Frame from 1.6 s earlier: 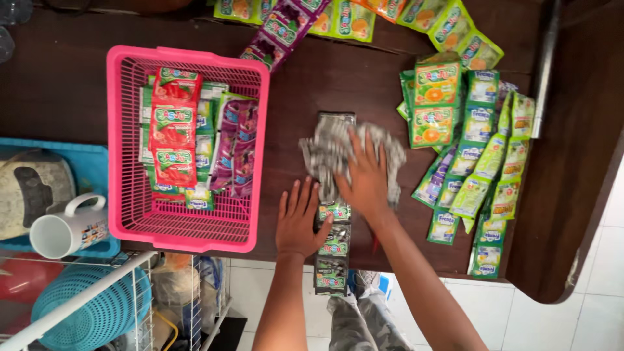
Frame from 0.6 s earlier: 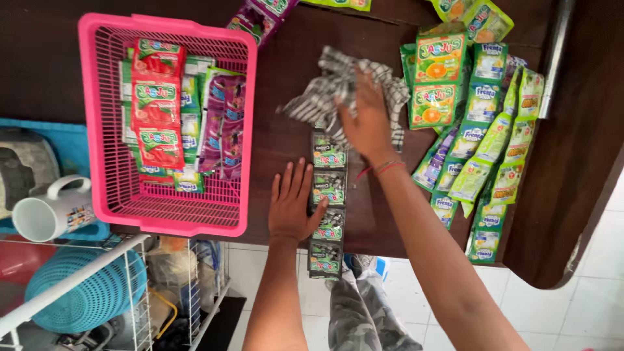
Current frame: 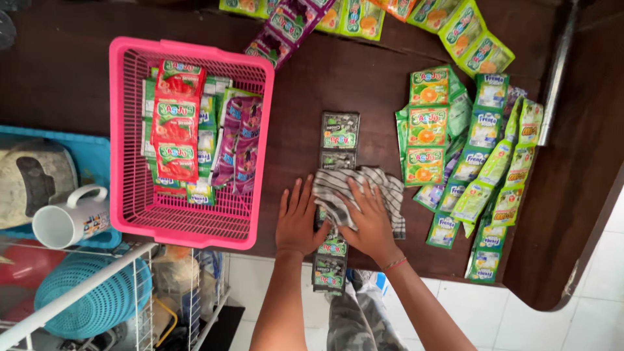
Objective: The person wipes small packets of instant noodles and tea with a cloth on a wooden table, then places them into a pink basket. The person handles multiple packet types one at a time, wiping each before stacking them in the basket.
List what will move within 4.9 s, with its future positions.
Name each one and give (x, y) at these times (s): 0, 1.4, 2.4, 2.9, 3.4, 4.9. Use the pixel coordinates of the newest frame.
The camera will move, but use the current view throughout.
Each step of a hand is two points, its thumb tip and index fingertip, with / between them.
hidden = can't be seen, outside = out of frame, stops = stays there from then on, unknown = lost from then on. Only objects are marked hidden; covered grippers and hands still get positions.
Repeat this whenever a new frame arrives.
checkered cloth: (361, 197) (372, 172) (345, 196) (345, 170) (349, 165) (334, 185)
black sachet strip: (336, 161) (334, 199) (341, 139) (343, 112) (339, 111) (338, 126)
left hand: (330, 218)/(315, 186) (331, 213)/(315, 180) (320, 211)/(315, 176) (330, 199)/(313, 166) (326, 196)/(315, 162) (331, 211)/(317, 175)
right hand: (341, 221)/(339, 191) (349, 186)/(356, 161) (317, 198)/(326, 172) (311, 173)/(335, 146) (315, 158)/(354, 139) (302, 188)/(320, 160)

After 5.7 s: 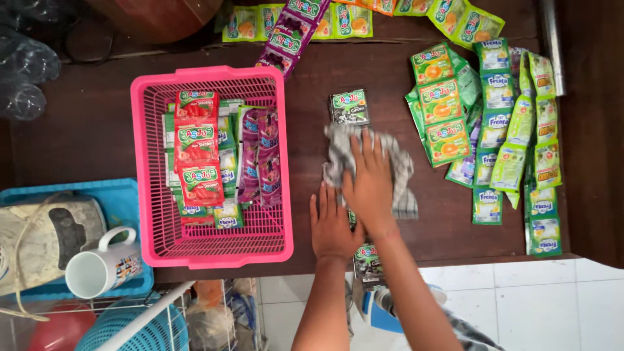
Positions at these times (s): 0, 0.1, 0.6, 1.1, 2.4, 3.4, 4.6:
checkered cloth: (371, 168) (366, 140) (369, 193) (355, 116) (395, 240) (369, 180) (398, 165)
black sachet strip: (351, 112) (361, 220) (350, 142) (353, 187) (362, 183) (350, 123) (357, 186)
left hand: (362, 216)/(341, 198) (358, 208)/(336, 181) (358, 218)/(339, 195) (354, 208)/(332, 180) (355, 211)/(341, 183) (353, 220)/(340, 189) (351, 211)/(334, 185)
right hand: (349, 172)/(355, 137) (345, 140)/(353, 104) (351, 197)/(357, 185) (342, 115)/(341, 97) (374, 246)/(383, 227) (355, 177)/(368, 156) (396, 182)/(388, 157)

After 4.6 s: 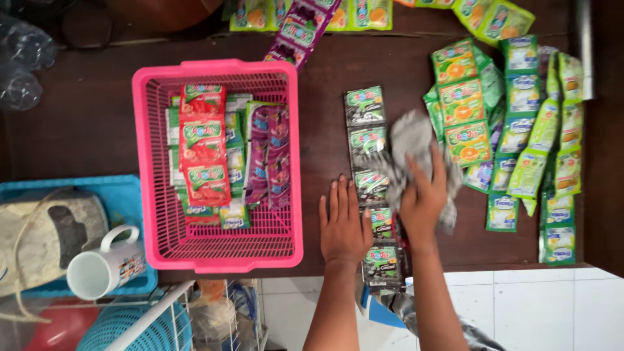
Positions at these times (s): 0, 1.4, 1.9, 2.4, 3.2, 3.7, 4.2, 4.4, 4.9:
checkered cloth: (419, 166) (409, 200) (412, 152) (425, 208) (427, 176) (421, 192) (378, 131) (371, 110) (383, 166)
black sachet strip: (372, 185) (363, 175) (369, 191) (368, 186) (367, 184) (368, 182) (377, 212) (371, 193) (381, 253)
left hand: (366, 212)/(348, 183) (360, 218)/(349, 182) (360, 212)/(349, 181) (361, 212)/(350, 180) (360, 210)/(349, 179) (362, 212)/(351, 181) (365, 212)/(352, 185) (363, 211)/(350, 182) (366, 219)/(350, 200)
right hand: (416, 183)/(410, 157) (392, 203)/(393, 186) (391, 161)/(389, 137) (397, 210)/(405, 187) (387, 178)/(402, 153) (404, 199)/(408, 174) (351, 144)/(348, 121) (336, 115)/(340, 85) (357, 171)/(365, 139)

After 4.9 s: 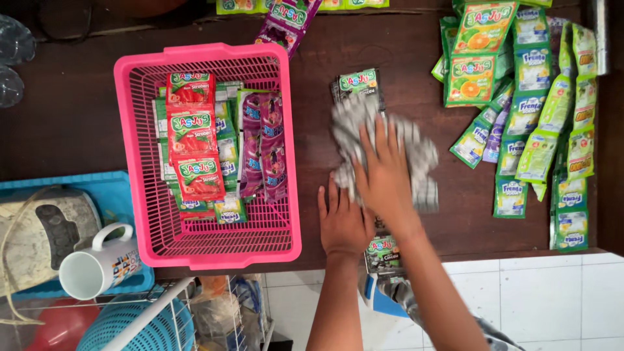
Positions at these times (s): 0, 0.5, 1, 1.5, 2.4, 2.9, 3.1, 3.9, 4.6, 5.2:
checkered cloth: (382, 154) (389, 167) (441, 149) (451, 153) stops
black sachet strip: (382, 244) (381, 244) (370, 174) (371, 176) (371, 183) (387, 233) (374, 339) outside (125, 255) (179, 150)
left hand: (366, 209)/(349, 190) (363, 219)/(344, 190) (364, 203)/(342, 174) (368, 203)/(343, 175) (382, 215)/(341, 174) (363, 292)/(337, 228) outside/(237, 345) outside (104, 249)/(89, 208) (77, 247)/(39, 214)
right hand: (355, 160)/(363, 125) (363, 173)/(368, 143) (437, 149)/(472, 117) (387, 181)/(406, 166) (380, 193)/(387, 175) (401, 267)/(405, 230) outside outside (156, 273)/(164, 221) (175, 149)/(198, 134)

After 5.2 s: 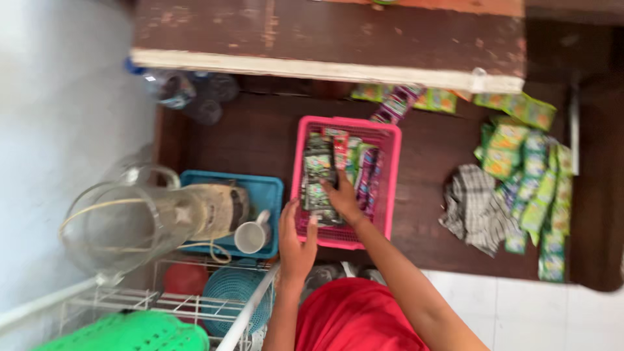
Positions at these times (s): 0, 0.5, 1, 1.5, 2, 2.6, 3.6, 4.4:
checkered cloth: (477, 208) (477, 208) (477, 208) (477, 208) (477, 208) (477, 208) (476, 225) (447, 217)
black sachet strip: (319, 180) (307, 175) (303, 185) stops
lime green sachet strip: (552, 191) (552, 191) (553, 205) (579, 206) outside (572, 255) (414, 203) (424, 176)
left hand: (313, 218)/(296, 199) (336, 229)/(319, 207) (409, 270)/(396, 252) (461, 292)/(449, 272) (572, 268)/(562, 248) (605, 278)/(610, 274) (419, 232)/(410, 219) (419, 248)/(410, 232)
right hand: (321, 179)/(329, 173) (415, 245)/(418, 233) (559, 238)/(588, 229) outside outside outside (465, 251)/(474, 226) (425, 212)/(432, 189)

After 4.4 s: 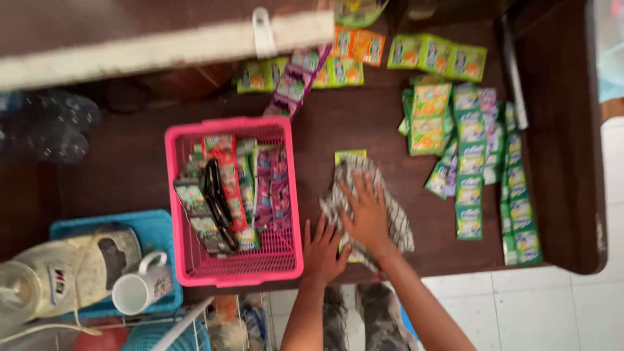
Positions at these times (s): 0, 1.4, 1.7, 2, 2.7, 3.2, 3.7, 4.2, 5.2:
checkered cloth: (369, 210) (362, 240) (361, 200) (368, 232) (370, 198) (371, 197) (367, 203) (370, 247) (384, 230)
lime green sachet strip: (350, 161) (347, 175) (343, 250) (349, 175) (351, 243) (352, 244) (347, 164) (355, 186) (352, 207)
left hand: (349, 249)/(340, 231) (345, 253)/(338, 217) (346, 248)/(335, 217) (346, 253)/(335, 220) (349, 246)/(338, 216) stops
right hand: (340, 210)/(341, 181) (343, 230)/(346, 203) (337, 189)/(343, 165) (347, 223)/(354, 199) (346, 192)/(352, 167) (349, 186)/(359, 162) (348, 194)/(356, 170) (355, 237)/(362, 213) (355, 264)/(352, 239)

